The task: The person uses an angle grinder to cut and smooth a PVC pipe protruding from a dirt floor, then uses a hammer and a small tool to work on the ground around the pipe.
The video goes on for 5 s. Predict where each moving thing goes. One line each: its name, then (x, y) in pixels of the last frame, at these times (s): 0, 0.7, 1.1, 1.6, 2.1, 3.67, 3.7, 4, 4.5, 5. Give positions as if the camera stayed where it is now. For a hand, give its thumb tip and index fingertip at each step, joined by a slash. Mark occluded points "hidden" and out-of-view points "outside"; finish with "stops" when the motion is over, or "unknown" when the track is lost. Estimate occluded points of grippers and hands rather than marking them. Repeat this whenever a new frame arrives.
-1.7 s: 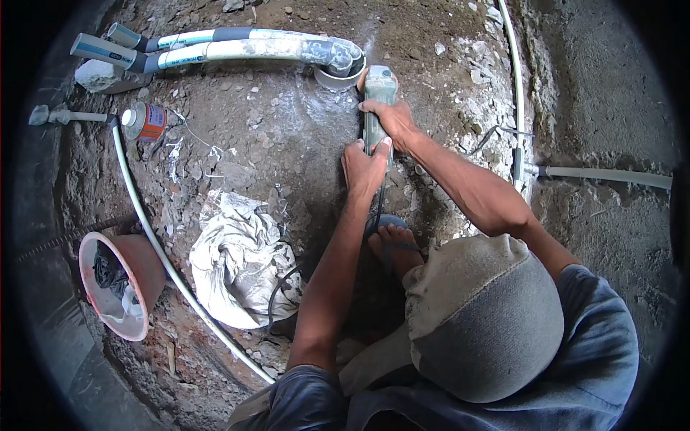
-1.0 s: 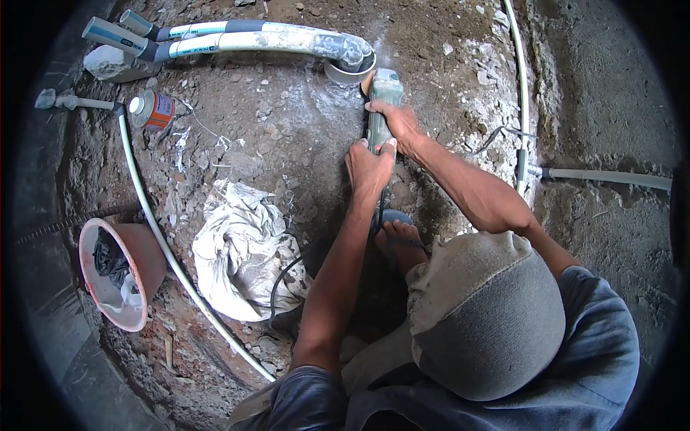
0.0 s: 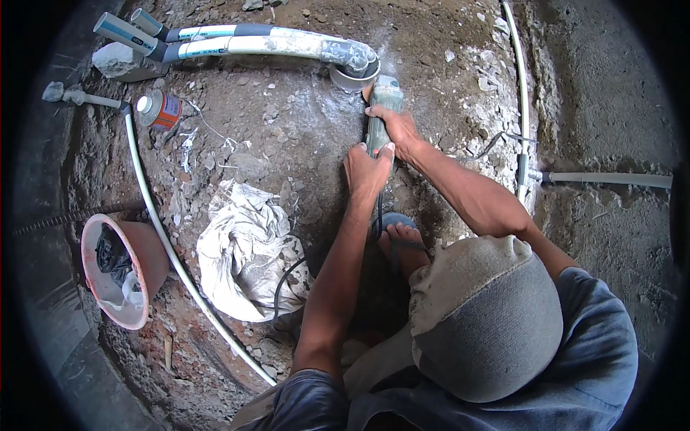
green angle grinder: (382, 119) (392, 125) (420, 133) (426, 131) (408, 123) (399, 114) (394, 114) (399, 112) (407, 120) (466, 117)
left hand: (390, 144)/(370, 154) (401, 158)/(381, 167) (441, 165)/(436, 173) (447, 172)/(447, 167) (454, 156)/(451, 164) (448, 144)/(451, 154) (445, 144)/(449, 152) (446, 144)/(448, 147) (457, 155)/(461, 156) (375, 81)/(367, 99)
right hand: (368, 112)/(372, 114) (377, 122)/(381, 126) (410, 121)/(405, 128) (414, 133)/(410, 126) (407, 137)/(412, 124) (404, 130)/(414, 119) (402, 130)/(412, 119) (400, 130)/(408, 118) (413, 136)/(416, 119) (460, 120)/(463, 113)

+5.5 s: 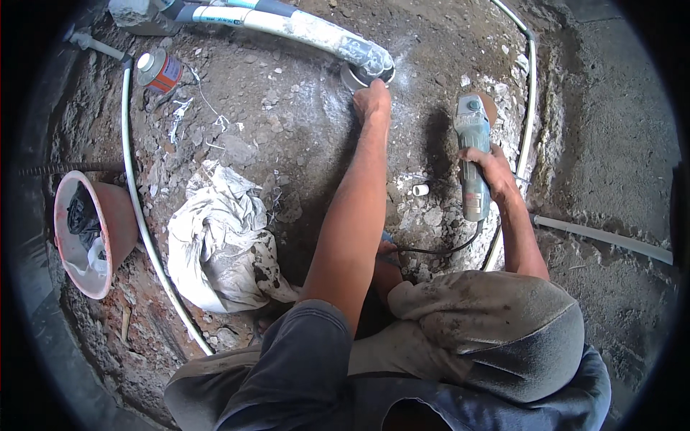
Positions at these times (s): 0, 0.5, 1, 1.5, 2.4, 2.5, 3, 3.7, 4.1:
green angle grinder: (473, 153) (480, 152) (471, 153) (464, 139) (430, 117) (425, 115) (311, 117) (251, 109) (255, 107)
large curved PVC offcut: (356, 82) (298, 64) (200, 105) (193, 111) stops
small PVC offcut: hidden hidden hidden hidden hidden hidden hidden (391, 78) (523, 128)
left hand: (375, 85)/(371, 95) (295, 88)/(287, 93) (193, 92)/(189, 111) (457, 180)/(447, 185) (421, 196)/(418, 152) (422, 199)/(417, 154) (345, 162)/(333, 147) (299, 162)/(287, 149) (288, 151)/(281, 141)
right hand: (465, 154)/(469, 146) (474, 158)/(476, 150) (461, 155)/(464, 147) (452, 134)/(451, 129) (421, 95)/(409, 96) (418, 96)/(405, 95) (389, 96)/(395, 102) (389, 78)/(398, 84) (524, 124)/(520, 115)

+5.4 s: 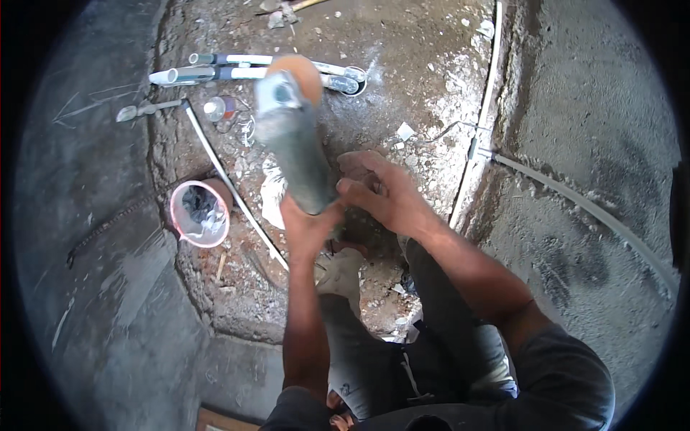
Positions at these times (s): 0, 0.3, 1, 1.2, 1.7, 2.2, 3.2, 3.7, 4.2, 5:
green angle grinder: (296, 145) (368, 133) (462, 19) outside outside outside outside outside (376, 104) (388, 139)
small trowel: hidden hidden (289, 1) (289, 1) (289, 1) (289, 1) (289, 1) (289, 1) (289, 1) (356, 46)
left hand: (342, 199)/(326, 183) (409, 204)/(390, 183) (359, 161)/(358, 168) (354, 143)/(355, 151) (405, 91)/(404, 97) (430, 23)/(436, 30) outside outside (407, 64)/(402, 85) (408, 114)/(405, 126)
right hand: (343, 188)/(346, 165) (354, 184)/(356, 160) (463, 31)/(457, 37) (450, 2)/(443, 9) outside outside outside outside outside (354, 24)/(348, 34)

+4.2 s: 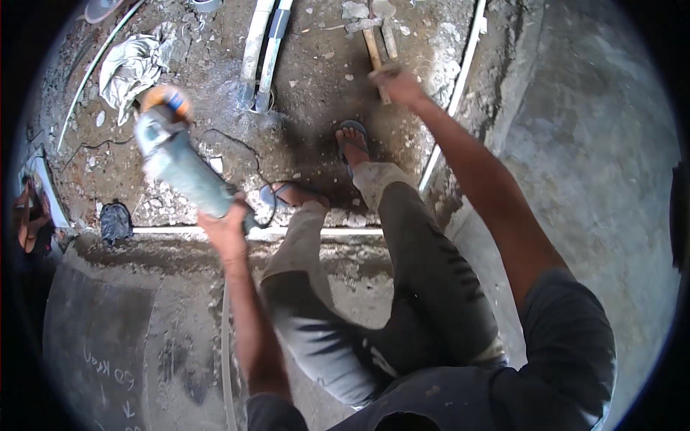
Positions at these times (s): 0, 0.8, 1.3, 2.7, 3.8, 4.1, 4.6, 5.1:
green angle grinder: (189, 170) (187, 164) (189, 207) (204, 237) (200, 244) (185, 232) (167, 187) (173, 184)
small trowel: (386, 26) (306, 98) (311, 147) (302, 165) (316, 178) (304, 125) (296, 126) (322, 100)
left hand: (239, 194)/(220, 188) (218, 176)/(209, 173) (225, 212)/(213, 210) (204, 234)/(197, 227) (204, 237)/(195, 234) (203, 227)/(198, 224) (196, 186)/(187, 183) (200, 181)/(192, 179)
right hand: (370, 74)/(377, 78) (336, 96)/(321, 89) (328, 138)/(313, 133) (322, 150)/(311, 152) (321, 163)/(312, 167) (330, 119)/(317, 116) (315, 125)/(305, 117) (336, 110)/(335, 102)

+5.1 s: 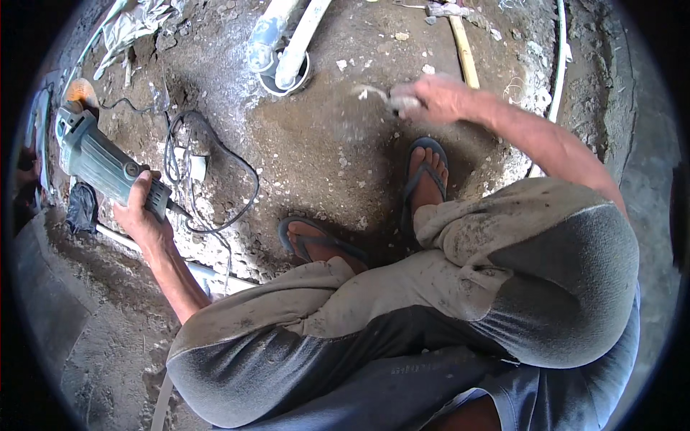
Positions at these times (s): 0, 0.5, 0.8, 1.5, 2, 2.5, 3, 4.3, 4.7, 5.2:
green angle grinder: (105, 164) (115, 152) (112, 164) (118, 162) (124, 167) (137, 176) (147, 147) (158, 147) (152, 149) (150, 150)
small trowel: (382, 95) (353, 28) (368, 66) (327, 124) (325, 115) (398, 117) (336, 95) (340, 97) (354, 70) (364, 104)
left hand: (144, 174)/(139, 169) (152, 170)/(148, 162) (153, 178)/(145, 170) (160, 174)/(154, 167) (165, 176)/(161, 170) (183, 198)/(174, 185) (196, 179)/(190, 163) (207, 178)/(197, 162) (204, 179)/(194, 165) (203, 180)/(192, 165)
right hand: (402, 114)/(400, 104) (383, 47)/(379, 38) (400, 71)/(391, 67) (359, 129)/(349, 114) (348, 149)/(338, 128) (429, 145)/(411, 125) (356, 107)/(354, 98) (363, 111)/(368, 100) (385, 84)/(387, 70) (390, 119)/(397, 109)

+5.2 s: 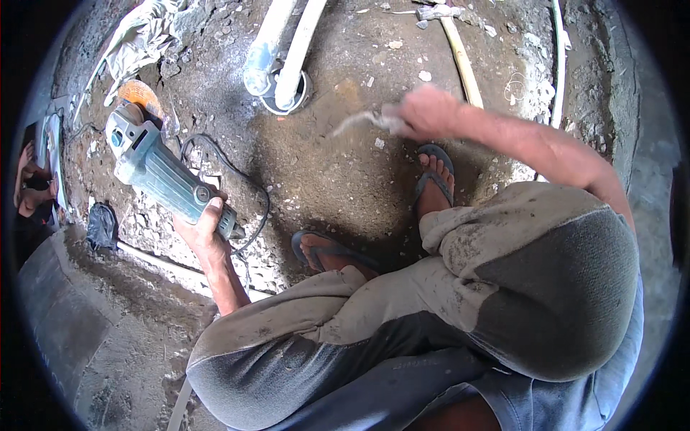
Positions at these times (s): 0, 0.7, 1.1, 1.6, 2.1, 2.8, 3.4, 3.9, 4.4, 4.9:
green angle grinder: (164, 176) (170, 178) (168, 176) (179, 170) (282, 131) (386, 103) (361, 117) (357, 129) (365, 119) (369, 120)
small trowel: (369, 115) (410, 113) (355, 112) (362, 104) (520, 57) stops
left hand: (215, 201)/(204, 186) (223, 208)/(212, 190) (224, 204)/(213, 187) (227, 204)/(216, 189) (313, 195)/(302, 174) (365, 160)/(360, 155) (372, 187)/(370, 149) (370, 193)/(357, 159) (278, 113)/(270, 105) (311, 32)/(269, 26)
right hand: (392, 130)/(399, 120) (426, 126)/(429, 119) (390, 128)/(388, 119) (394, 128)/(394, 112) (418, 132)/(419, 123) (379, 103)/(372, 110) (351, 106)/(347, 123) (349, 121)/(345, 133) (357, 124)/(353, 128) (365, 124)/(362, 134)

